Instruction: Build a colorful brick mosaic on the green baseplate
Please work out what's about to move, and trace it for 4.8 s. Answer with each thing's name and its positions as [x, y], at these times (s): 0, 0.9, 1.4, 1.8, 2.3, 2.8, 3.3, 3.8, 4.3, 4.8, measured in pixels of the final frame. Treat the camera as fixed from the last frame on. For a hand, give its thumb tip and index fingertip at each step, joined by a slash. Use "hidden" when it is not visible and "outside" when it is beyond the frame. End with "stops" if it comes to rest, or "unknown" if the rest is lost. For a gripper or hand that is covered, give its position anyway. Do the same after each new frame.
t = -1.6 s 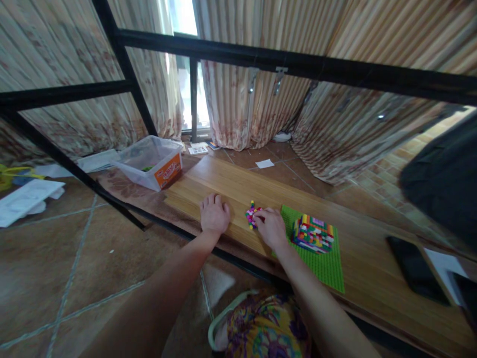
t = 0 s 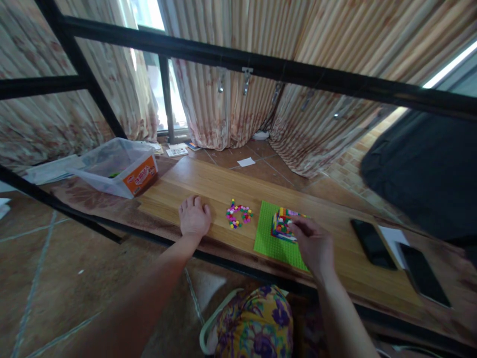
small toy brick: [289, 226] [288, 220] [286, 217] [285, 218] [284, 217] hidden hidden hidden hidden hidden
small toy brick: hidden hidden hidden hidden hidden hidden hidden [239, 225] [252, 239] [298, 227]
right hand: [288, 223]/[286, 219] [291, 221]/[288, 209] [287, 216]/[289, 213] [285, 217]/[287, 214] [284, 216]/[285, 214] [348, 235]/[335, 233] [248, 246]/[242, 244] [242, 227]/[236, 226] [256, 240]/[249, 239] [300, 226]/[295, 228]

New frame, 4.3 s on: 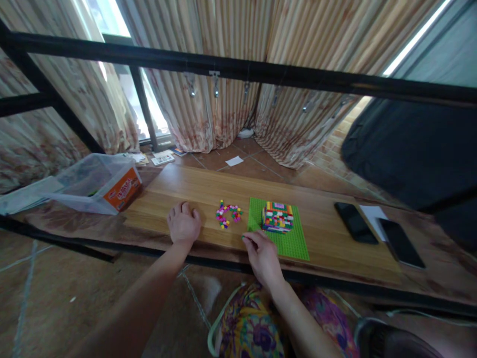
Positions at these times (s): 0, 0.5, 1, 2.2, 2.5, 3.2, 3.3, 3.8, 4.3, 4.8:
small toy brick: [243, 237] [285, 219] [280, 216] hidden hidden hidden hidden hidden hidden hidden
small toy brick: hidden hidden hidden hidden hidden hidden hidden [232, 219] [246, 230] [290, 220]
right hand: [246, 237]/[240, 238] [286, 217]/[282, 220] [283, 215]/[278, 216] [284, 224]/[276, 215] [285, 223]/[277, 215] [238, 227]/[231, 228] [237, 222]/[231, 222] [233, 219]/[231, 223] [248, 235]/[243, 233] [293, 223]/[289, 222]

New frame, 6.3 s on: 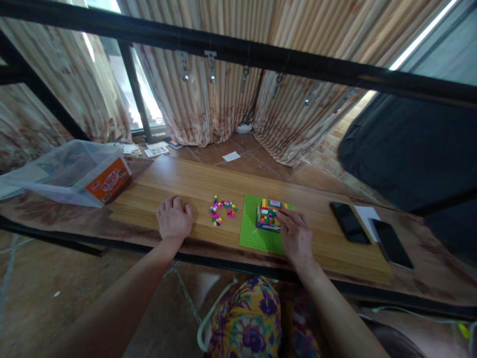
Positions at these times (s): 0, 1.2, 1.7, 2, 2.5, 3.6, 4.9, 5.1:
small toy brick: hidden hidden hidden [234, 216] [233, 216] [280, 212] hidden hidden
right hand: [280, 218]/[273, 214] [301, 226]/[293, 220] [235, 230]/[227, 231] [236, 218]/[233, 219] [235, 218]/[230, 222] [282, 213]/[279, 214] [284, 218]/[281, 216] [247, 226]/[241, 224]

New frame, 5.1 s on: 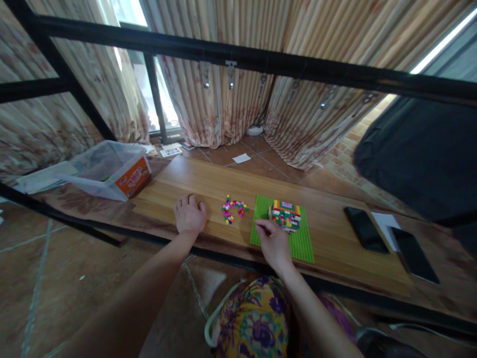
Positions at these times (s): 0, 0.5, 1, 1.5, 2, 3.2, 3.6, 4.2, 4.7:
small pink brick: [240, 214] [239, 214] [249, 227] [299, 214] [296, 213] hidden hidden hidden hidden
right hand: [259, 225]/[253, 223] [240, 215]/[238, 217] [251, 226]/[245, 228] [301, 215]/[295, 208] [298, 215]/[289, 196] [292, 210]/[294, 208] [297, 210]/[296, 208] [246, 225]/[242, 224] [233, 222]/[228, 220]

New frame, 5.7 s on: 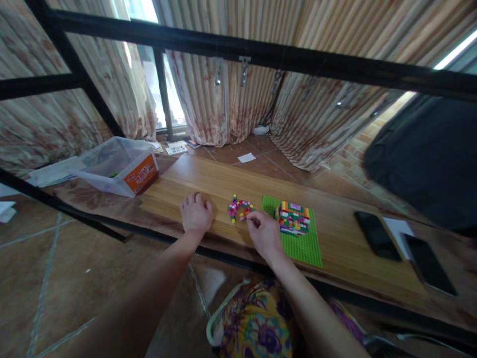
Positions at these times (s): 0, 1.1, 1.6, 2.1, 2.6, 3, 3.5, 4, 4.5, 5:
small toy brick: hidden [236, 208] [290, 224] [304, 214] [292, 214] [290, 214] [290, 215] hidden hidden hidden
right hand: [251, 218]/[245, 222] [236, 209]/[232, 212] [292, 225]/[286, 225] [307, 214]/[299, 211] [295, 214]/[288, 215] [292, 213]/[287, 214] [291, 214]/[289, 217] [296, 215]/[290, 216] [260, 223]/[253, 223] [232, 214]/[230, 217]

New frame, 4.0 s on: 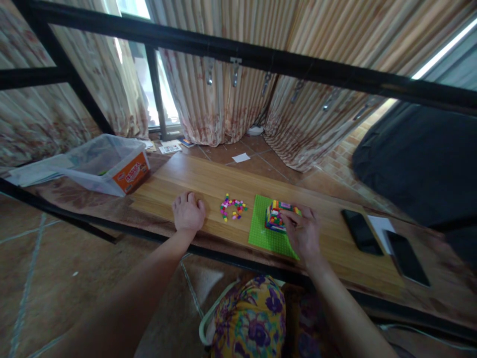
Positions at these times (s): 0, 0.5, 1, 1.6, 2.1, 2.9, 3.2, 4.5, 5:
small magenta brick: hidden hidden [225, 211] [240, 213] [292, 218] [280, 211] hidden hidden hidden
right hand: [285, 214]/[280, 215] [251, 222]/[244, 221] [224, 213]/[222, 216] [246, 218]/[239, 216] [293, 221]/[289, 220] [285, 215]/[277, 213] [288, 217]/[278, 211] [295, 214]/[288, 204] [290, 223]/[279, 215]

